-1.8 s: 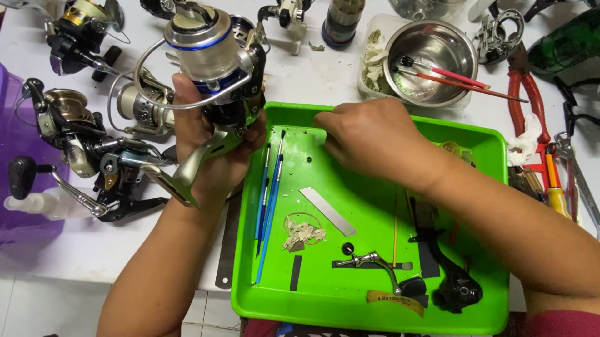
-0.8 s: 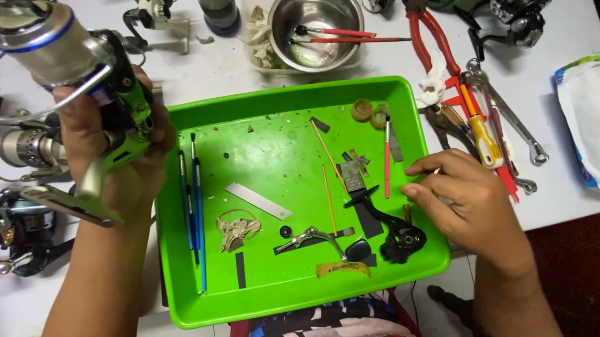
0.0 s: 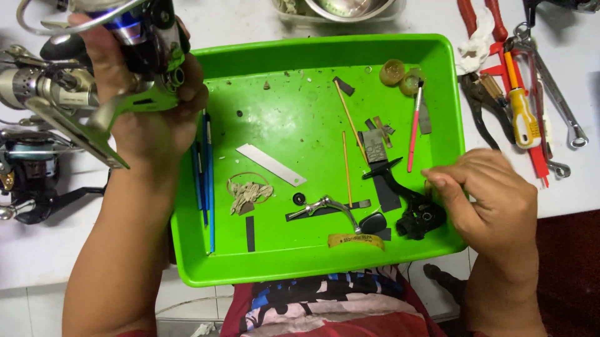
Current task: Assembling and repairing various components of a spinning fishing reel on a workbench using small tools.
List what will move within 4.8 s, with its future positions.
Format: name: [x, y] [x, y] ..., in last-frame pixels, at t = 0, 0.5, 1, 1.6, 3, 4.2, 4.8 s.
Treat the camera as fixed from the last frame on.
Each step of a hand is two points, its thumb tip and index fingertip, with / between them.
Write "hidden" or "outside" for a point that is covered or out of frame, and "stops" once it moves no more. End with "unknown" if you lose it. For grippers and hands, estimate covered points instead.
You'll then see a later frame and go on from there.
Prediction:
silver and blue spinning reel: [141, 47] [140, 50] [143, 37] [147, 37] [154, 30] [242, 19] outside
left hand: [86, 36]/[173, 37] [82, 35]/[170, 40] [88, 28]/[172, 35] [93, 29]/[168, 42] [120, 34]/[167, 21] [188, 8]/outside outside
right hand: [435, 172]/[429, 168] [383, 218]/[389, 183] [389, 186]/[394, 173] [461, 186]/[456, 121] [333, 210]/[333, 204] [337, 16]/outside [323, 43]/outside

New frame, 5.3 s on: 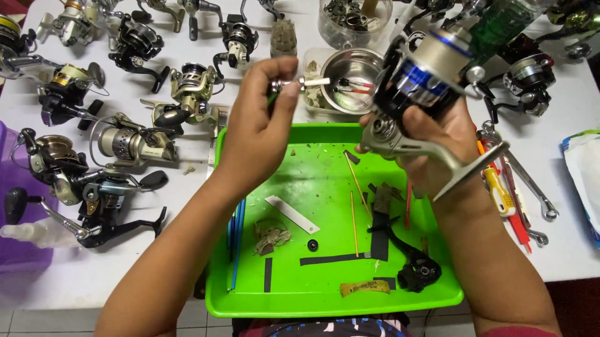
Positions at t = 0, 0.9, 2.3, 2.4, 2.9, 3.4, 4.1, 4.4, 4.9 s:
silver and blue spinning reel: [417, 98] [376, 113] [363, 123] [361, 123] [336, 121] [272, 106] [276, 118] [270, 117] [277, 118]
silver crank handle with black knob: [284, 86] [307, 134] [312, 142] [312, 145] [296, 149] [278, 179] stops
small round black screw cap: [313, 245] [313, 245] [313, 245] [313, 245] [313, 245] [313, 245] [316, 202] [317, 180] [320, 136]
left hand: [295, 86]/[299, 70] [312, 141]/[311, 129] [314, 146]/[314, 138] [318, 149]/[318, 135] [333, 147]/[314, 88] [265, 104]/[295, 118] [271, 119]/[283, 108] [262, 113]/[291, 116] [267, 116]/[288, 101]
right hand: [405, 113]/[404, 70] [365, 127]/[381, 87] [346, 139]/[370, 91] [344, 141]/[365, 93] [330, 135]/[337, 89] [333, 165]/[335, 149] [341, 264]/[323, 248] [318, 233]/[312, 222] [319, 146]/[313, 125]

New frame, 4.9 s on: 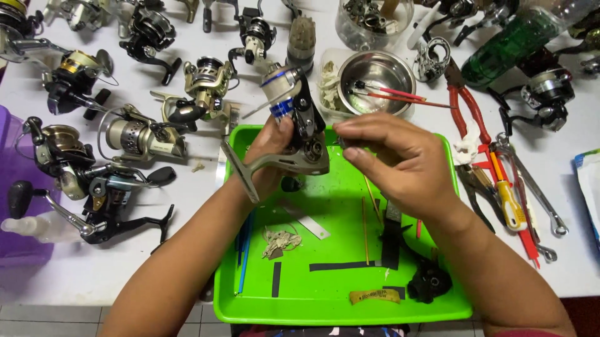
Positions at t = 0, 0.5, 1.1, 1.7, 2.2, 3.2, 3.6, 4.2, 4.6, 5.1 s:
silver and blue spinning reel: [295, 122] [299, 124] [302, 126] [304, 129] [306, 133] stops
small round black screw cap: [343, 144] [329, 150] [332, 149] [337, 149] [337, 150] [341, 155] [342, 162] stops
left hand: [288, 119]/[305, 103] [294, 124]/[299, 101] [304, 131]/[302, 103] [307, 135]/[303, 107] [311, 142]/[306, 112] [317, 149]/[310, 111] [319, 154]/[309, 114] [319, 153]/[311, 114] [318, 156]/[308, 111] [316, 153]/[307, 110]
right hand: [344, 155]/[339, 133] [331, 159]/[332, 146] [331, 159]/[335, 143] [336, 164]/[339, 139] [336, 157]/[344, 151] [337, 164]/[354, 158] [332, 177]/[350, 157] [364, 159]/[352, 167] [375, 139]/[348, 179] [375, 138]/[347, 186]

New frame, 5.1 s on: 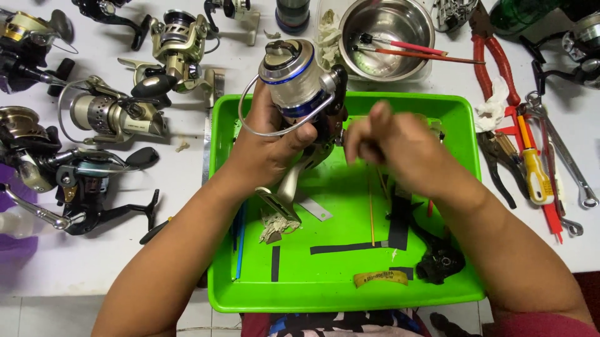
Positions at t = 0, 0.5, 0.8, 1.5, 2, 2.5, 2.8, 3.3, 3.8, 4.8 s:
silver and blue spinning reel: [302, 108] [301, 111] [301, 111] [300, 109] [303, 110] [306, 112] [306, 113] [308, 113] [312, 115] [297, 108]
left hand: [312, 128]/[300, 72] [313, 131]/[300, 75] [312, 132]/[301, 74] [318, 138]/[299, 73] [316, 135]/[297, 72] [319, 140]/[297, 74] [321, 141]/[300, 74] [322, 138]/[302, 74] [322, 140]/[305, 76] [310, 129]/[288, 75]
right hand: [385, 106]/[351, 164] [383, 119]/[353, 181] [384, 119]/[350, 179] [380, 112]/[342, 188] [389, 103]/[350, 151] [378, 120]/[340, 181] [386, 122]/[339, 185] [401, 94]/[347, 156] [390, 98]/[347, 167] [333, 133]/[341, 119]

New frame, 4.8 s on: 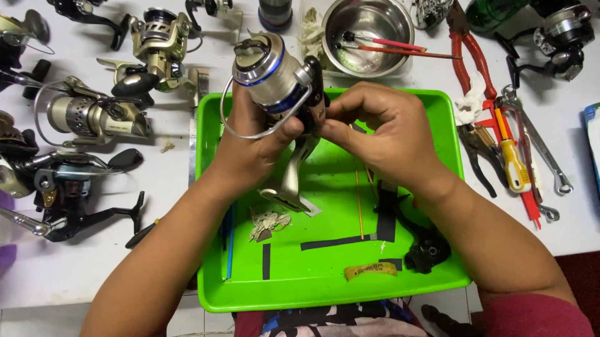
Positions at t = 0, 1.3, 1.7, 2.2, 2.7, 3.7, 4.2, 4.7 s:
silver and blue spinning reel: [283, 103] [273, 96] [270, 95] [276, 107] [278, 105] [280, 113] [283, 110] [286, 99]
left hand: [297, 123]/[274, 71] [283, 118]/[259, 72] [279, 120]/[275, 78] [294, 132]/[300, 103] [297, 131]/[309, 113] [300, 129]/[281, 92] [303, 132]/[307, 102] [308, 123]/[303, 94]
right hand: [319, 127]/[327, 113] [317, 124]/[319, 103] [317, 125]/[320, 98] [319, 121]/[324, 104] [320, 121]/[322, 103] [322, 118]/[320, 101] [327, 123]/[326, 104] [333, 110]/[328, 90]

